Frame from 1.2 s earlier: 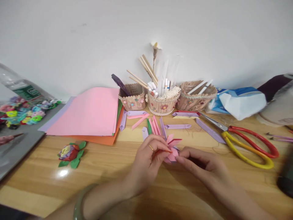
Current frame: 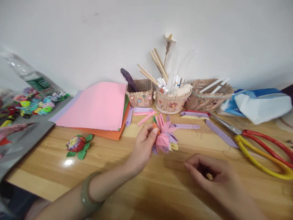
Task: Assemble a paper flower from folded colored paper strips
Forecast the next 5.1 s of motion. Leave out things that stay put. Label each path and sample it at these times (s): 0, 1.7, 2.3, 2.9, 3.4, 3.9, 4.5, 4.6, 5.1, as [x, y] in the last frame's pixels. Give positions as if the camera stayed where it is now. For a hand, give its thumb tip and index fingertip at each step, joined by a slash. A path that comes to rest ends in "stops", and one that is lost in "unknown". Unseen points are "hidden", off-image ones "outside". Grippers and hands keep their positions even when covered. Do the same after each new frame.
pink, purple and yellow paper flower: [164, 138] [189, 169] [186, 186] [188, 188] [192, 192] [188, 187] [182, 176] [182, 175] [183, 173]
left hand: [162, 130]/[161, 137] [184, 165]/[196, 162] [187, 172]/[184, 167] [195, 166]/[178, 163] [192, 168]/[180, 166] [192, 166]/[180, 163] [180, 158]/[179, 157] [181, 159]/[177, 157] [185, 160]/[174, 161]

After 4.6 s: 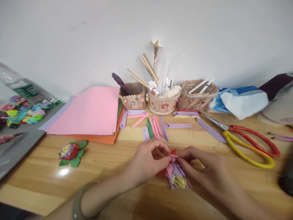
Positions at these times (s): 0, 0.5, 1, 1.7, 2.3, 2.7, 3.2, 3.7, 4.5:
pink, purple and yellow paper flower: [175, 173] [176, 171] [176, 173] [172, 150] [170, 154] [170, 154] [167, 151] [180, 167] [181, 168]
left hand: [174, 158]/[170, 156] [177, 158]/[168, 160] [178, 160]/[167, 163] [167, 150]/[172, 151] [165, 148]/[167, 153] [163, 146]/[165, 150] [160, 139]/[161, 144] [172, 150]/[171, 151] [179, 159]/[182, 154]
right hand: [177, 159]/[174, 162] [175, 157]/[175, 159] [176, 161]/[176, 161] [184, 158]/[184, 163] [171, 158]/[178, 174] [174, 159]/[180, 176] [183, 163]/[191, 178] [179, 153]/[176, 157] [183, 156]/[179, 157]

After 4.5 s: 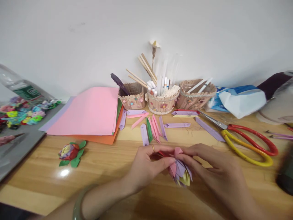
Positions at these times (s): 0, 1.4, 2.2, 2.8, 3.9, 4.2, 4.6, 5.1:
pink, purple and yellow paper flower: [179, 167] [182, 176] [170, 176] [175, 171] [169, 153] [167, 154] [167, 155] [168, 158]
left hand: [177, 158]/[180, 153] [181, 167]/[174, 164] [176, 155]/[169, 156] [174, 157]/[167, 158] [176, 160]/[173, 138] [178, 165]/[171, 147] [177, 166]/[169, 147] [178, 170]/[170, 149]
right hand: [181, 155]/[178, 156] [176, 159]/[176, 165] [171, 157]/[173, 165] [176, 157]/[173, 160] [181, 153]/[180, 161] [177, 155]/[184, 168] [177, 156]/[185, 171] [175, 157]/[182, 163]

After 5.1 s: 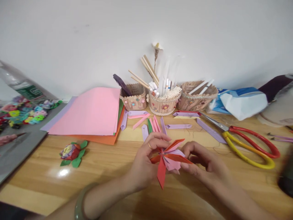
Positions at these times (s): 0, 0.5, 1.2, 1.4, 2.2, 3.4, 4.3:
pink, purple and yellow paper flower: [170, 159] [173, 150] [169, 151] [175, 152] [174, 169] stops
left hand: [180, 172]/[172, 150] [174, 167]/[174, 141] [163, 142]/[160, 146] [165, 141]/[163, 145] [177, 158]/[177, 153] [175, 153]/[173, 158] [176, 154]/[170, 156]
right hand: [177, 159]/[184, 164] [180, 157]/[178, 149] [181, 154]/[173, 149] [189, 142]/[178, 140] [180, 159]/[173, 156] [175, 154]/[176, 162] [174, 154]/[176, 160]

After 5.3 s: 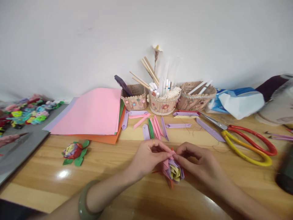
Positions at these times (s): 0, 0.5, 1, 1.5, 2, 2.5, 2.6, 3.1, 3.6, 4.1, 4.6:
pink, purple and yellow paper flower: [173, 167] [174, 166] [176, 161] [171, 152] [169, 152] [168, 152] [169, 152] [168, 151] [166, 151] [174, 163] [173, 165]
left hand: [177, 155]/[170, 155] [175, 154]/[169, 154] [179, 156]/[176, 148] [182, 164]/[174, 144] [183, 166]/[170, 144] [181, 165]/[170, 141] [183, 170]/[171, 136] [167, 146]/[167, 150] [162, 139]/[160, 145] [173, 146]/[167, 147] [172, 149]/[170, 144]
right hand: [173, 155]/[175, 161] [174, 154]/[174, 157] [183, 155]/[181, 158] [181, 150]/[181, 158] [176, 153]/[183, 166] [175, 154]/[172, 160] [175, 153]/[174, 159] [174, 156]/[175, 166] [174, 155]/[178, 167] [179, 152]/[174, 154] [177, 156]/[171, 153]

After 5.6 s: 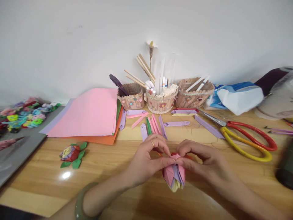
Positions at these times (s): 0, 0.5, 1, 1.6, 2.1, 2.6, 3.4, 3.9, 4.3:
pink, purple and yellow paper flower: [174, 172] [178, 181] [173, 169] [170, 166] [170, 165] [170, 165] [169, 150] [168, 154] [166, 155]
left hand: [178, 158]/[169, 158] [180, 164]/[173, 163] [175, 157]/[169, 153] [171, 154]/[176, 156] [175, 155]/[169, 153] [169, 150]/[170, 149] [167, 152]/[174, 155] [162, 149]/[164, 154] [158, 149]/[160, 152]
right hand: [175, 157]/[182, 165] [175, 160]/[177, 165] [174, 154]/[174, 162] [176, 157]/[173, 157] [172, 155]/[170, 160] [180, 160]/[173, 157] [173, 156]/[174, 165] [173, 156]/[179, 170] [173, 159]/[182, 174]

